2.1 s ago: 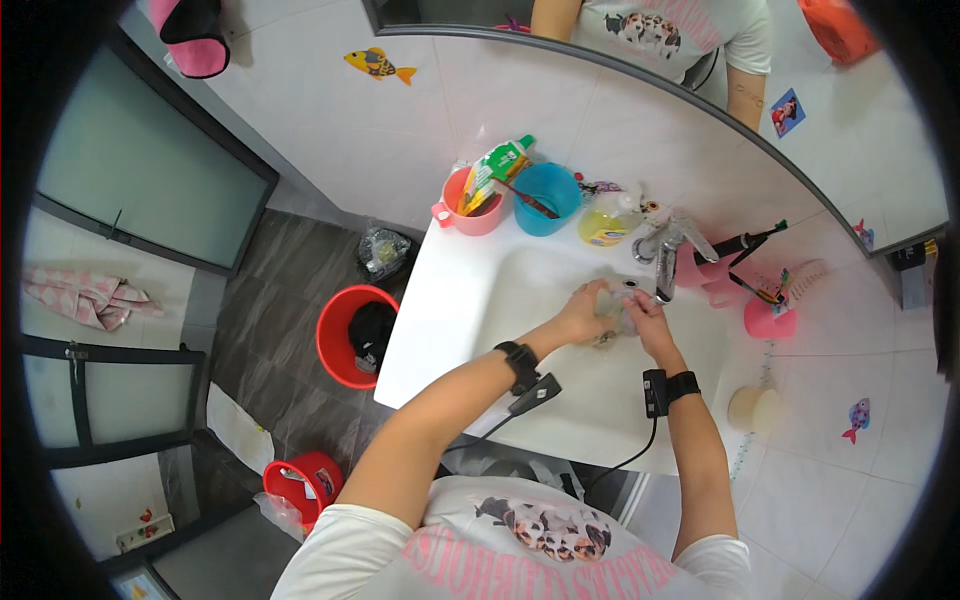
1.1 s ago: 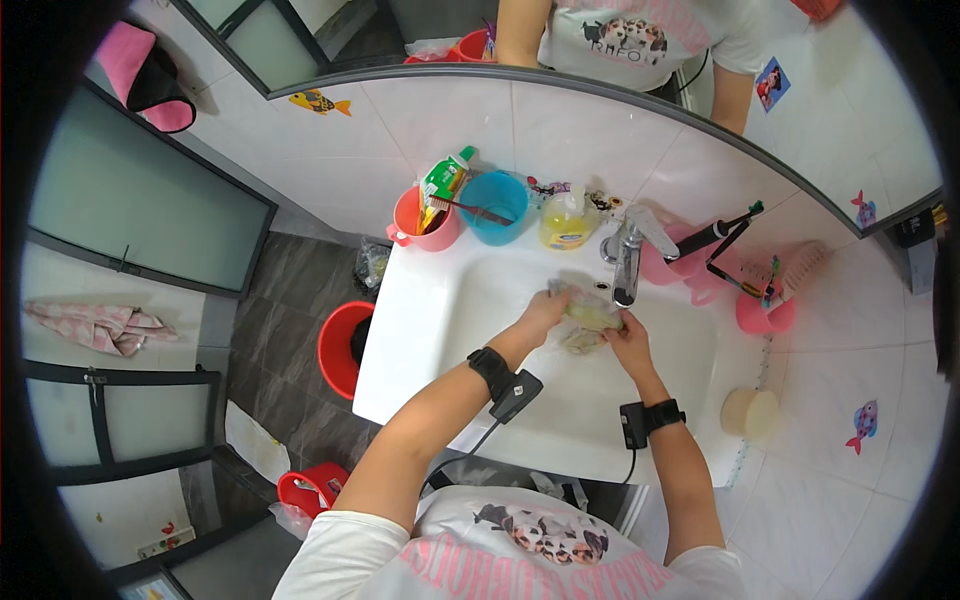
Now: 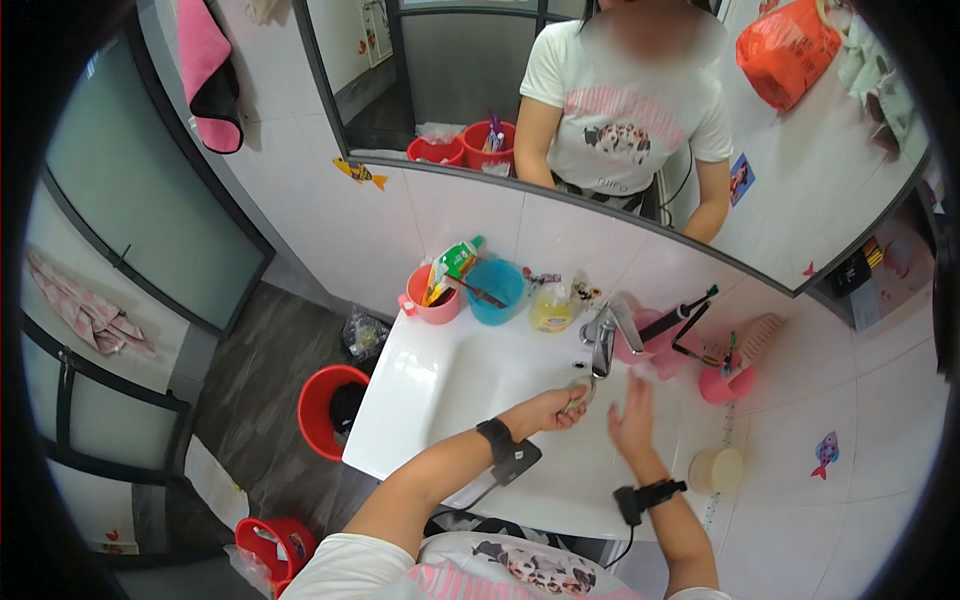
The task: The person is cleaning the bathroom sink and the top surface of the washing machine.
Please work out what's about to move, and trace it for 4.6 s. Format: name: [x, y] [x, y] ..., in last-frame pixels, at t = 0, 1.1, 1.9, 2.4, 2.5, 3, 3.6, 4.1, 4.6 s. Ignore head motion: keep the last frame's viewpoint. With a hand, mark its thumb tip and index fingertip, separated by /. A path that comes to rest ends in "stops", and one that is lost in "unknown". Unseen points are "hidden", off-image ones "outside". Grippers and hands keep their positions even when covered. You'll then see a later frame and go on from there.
pastel striped cleaning cloth: [576, 399] [564, 415] [549, 444] [400, 446] [400, 410] [370, 477] [448, 530] [408, 344] [414, 318]
left hand: [587, 388]/[587, 400] [572, 410]/[565, 410] [534, 431]/[528, 421] [413, 379]/[417, 375] [399, 370]/[403, 364] [396, 381]/[400, 376] [432, 526]/[446, 514] [404, 372]/[407, 353] [415, 343]/[418, 328]
right hand: [614, 404]/[627, 368] [563, 418]/[567, 408] [562, 460]/[568, 442] [408, 469]/[411, 455] [418, 417]/[420, 400] [399, 492]/[389, 478] [450, 548]/[465, 544] [477, 537]/[482, 532] [471, 543]/[471, 540]

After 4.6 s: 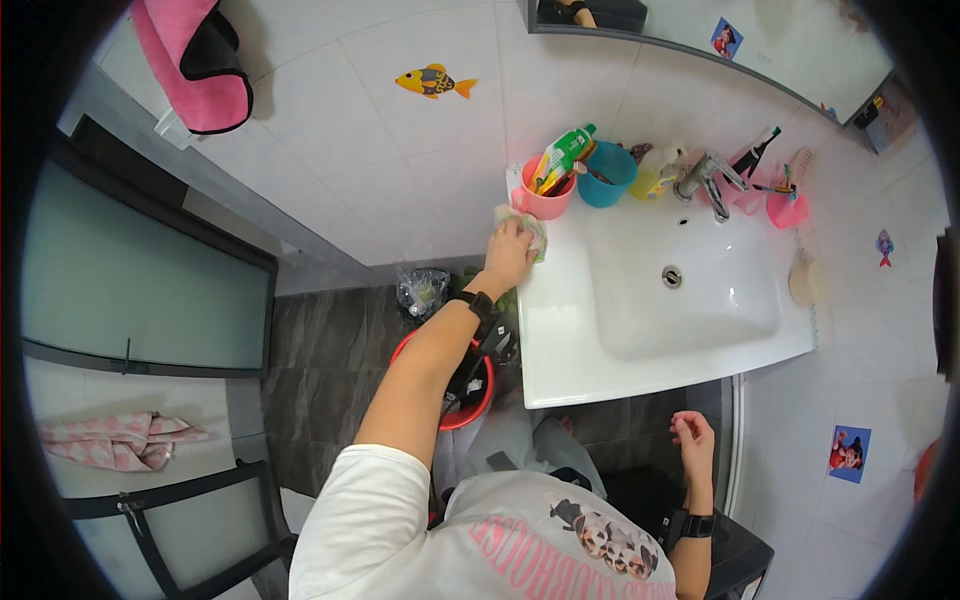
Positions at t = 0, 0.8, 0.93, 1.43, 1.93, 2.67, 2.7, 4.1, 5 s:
pastel striped cleaning cloth: [522, 231] [589, 434] [626, 440] [792, 590] outside [672, 497] [666, 488] [631, 492] [724, 550]
left hand: [533, 257]/[530, 239] [578, 429]/[570, 420] [580, 429]/[574, 393] [593, 464]/[608, 438] [638, 452]/[643, 447] [520, 414]/[526, 407] [513, 420]/[517, 413] [534, 375]/[540, 341] [610, 407]/[626, 381]
right hand: [680, 421]/[676, 418] [586, 431]/[594, 398] [616, 419]/[610, 403] [637, 458]/[635, 440] [664, 489]/[667, 479] [582, 464]/[582, 454] [573, 467]/[571, 456] outside unknown

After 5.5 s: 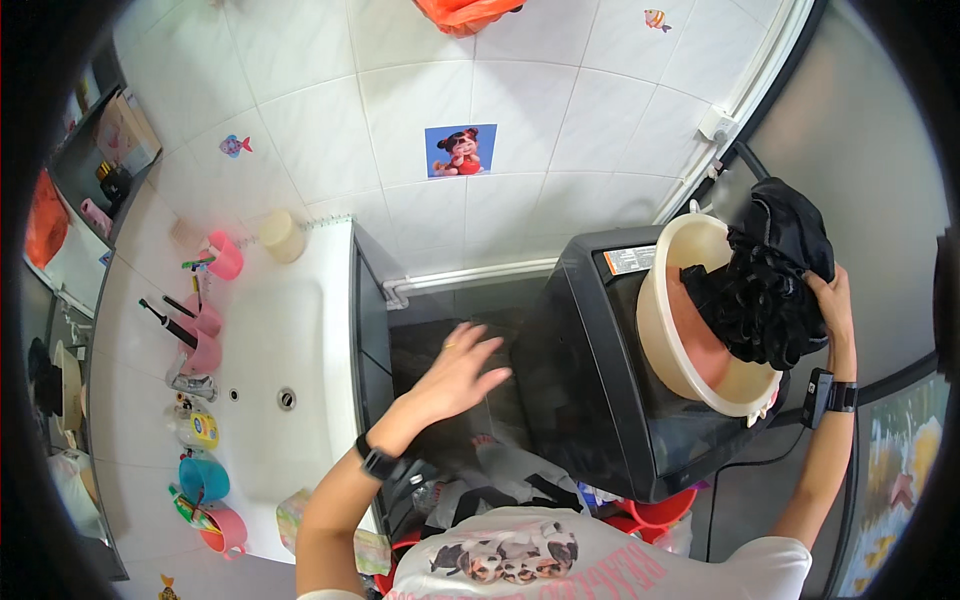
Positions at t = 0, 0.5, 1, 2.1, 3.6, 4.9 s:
black garment: [768, 276] [770, 266] [741, 243] hidden [343, 563] hidden
cream plastic basin with pink bottom: [708, 318] [710, 321] [635, 321] outside outside outside
left hand: [503, 376]/[496, 342] [671, 301]/[658, 309] [555, 341]/[554, 333] outside unknown
right hand: [810, 275]/[807, 262] [813, 267]/[809, 252] [809, 250]/[799, 225] unknown

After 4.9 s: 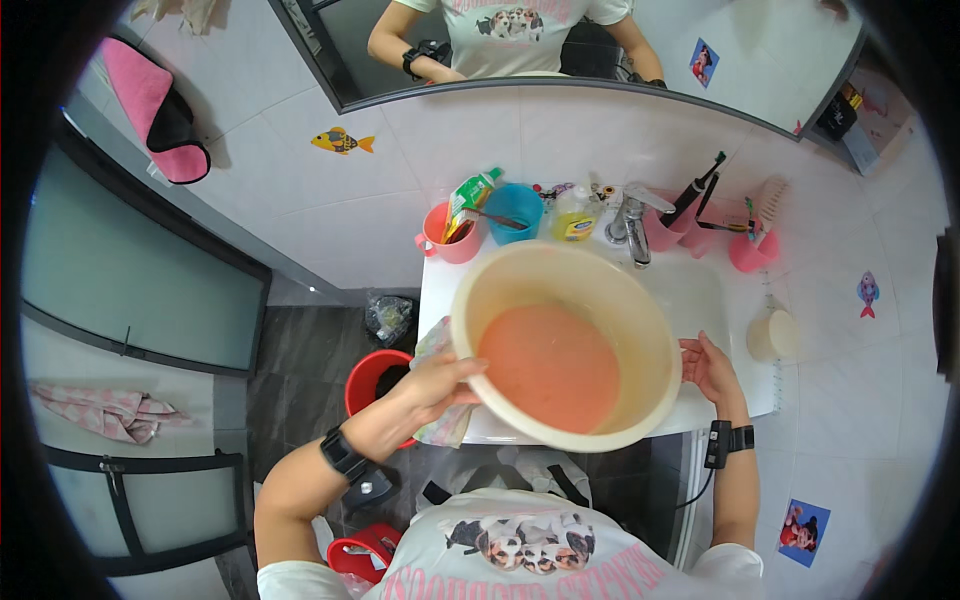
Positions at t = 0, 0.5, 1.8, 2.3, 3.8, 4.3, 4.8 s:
cream plastic basin with pink bottom: [564, 346] [642, 356] [742, 339] [718, 329] outside outside outside
left hand: [483, 361]/[491, 355] [572, 353]/[576, 357] [545, 341]/[550, 336] [416, 342]/[425, 341] [483, 517]/[490, 517] [493, 562]/[497, 562] outside
right hand: [701, 332]/[677, 345] [742, 360]/[731, 359] [786, 404]/[790, 399] [743, 410]/[747, 418] outside outside outside

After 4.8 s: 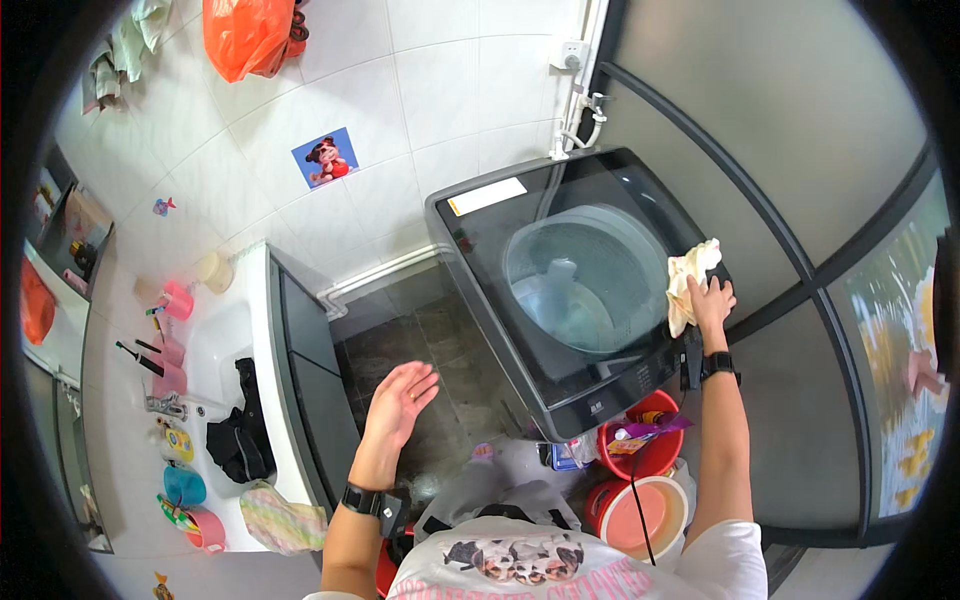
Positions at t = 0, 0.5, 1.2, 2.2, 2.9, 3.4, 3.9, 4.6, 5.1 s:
small cream towel: [690, 282] [660, 325] [645, 434] [621, 412] [606, 421] [679, 377] [725, 436] [708, 427] [512, 436]
left hand: [407, 371]/[416, 366] [546, 272]/[553, 267] unknown
right hand: [688, 284]/[712, 278] [695, 295]/[700, 287] [637, 431]/[630, 411] [628, 462]/[614, 460] [621, 462]/[609, 456] [706, 350]/[690, 320] [774, 297]/[744, 269] [754, 264]/[725, 250] [611, 369]/[572, 372]

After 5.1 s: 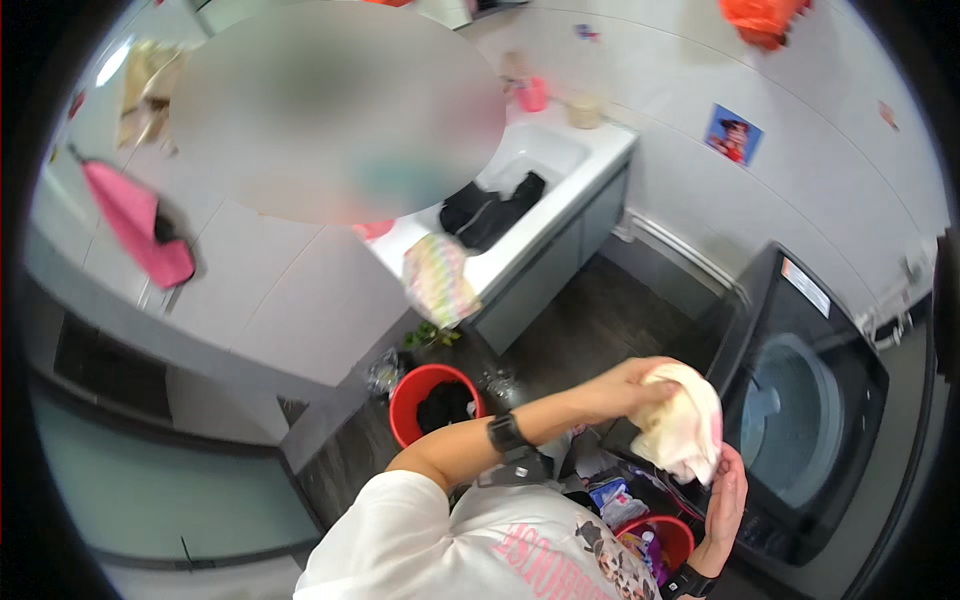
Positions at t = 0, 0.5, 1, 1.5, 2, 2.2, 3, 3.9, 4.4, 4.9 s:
pastel striped cleaning cloth: [439, 279] [439, 279] [441, 285] [742, 393] [809, 410] [781, 447] [831, 483] [798, 402] [743, 453] [806, 436]
small cream towel: [679, 421] [537, 358] [568, 354] [686, 498] [720, 581] [732, 588] outside outside [744, 582] [762, 575]
left hand: [673, 393]/[688, 382] [538, 337]/[550, 327] [448, 287]/[446, 283] [685, 448]/[720, 429] [765, 457]/[782, 443] [749, 454]/[773, 450] [814, 501]/[824, 487] [776, 425]/[794, 406] [697, 502]/[718, 494] [770, 470]/[784, 458]
right hand: [738, 471]/[719, 444] [545, 374]/[561, 330] [568, 363]/[587, 344] [675, 516]/[710, 491] [712, 593]/[736, 581] [727, 598]/[745, 587] outside outside [740, 594]/[760, 583] [769, 592]/[766, 580]

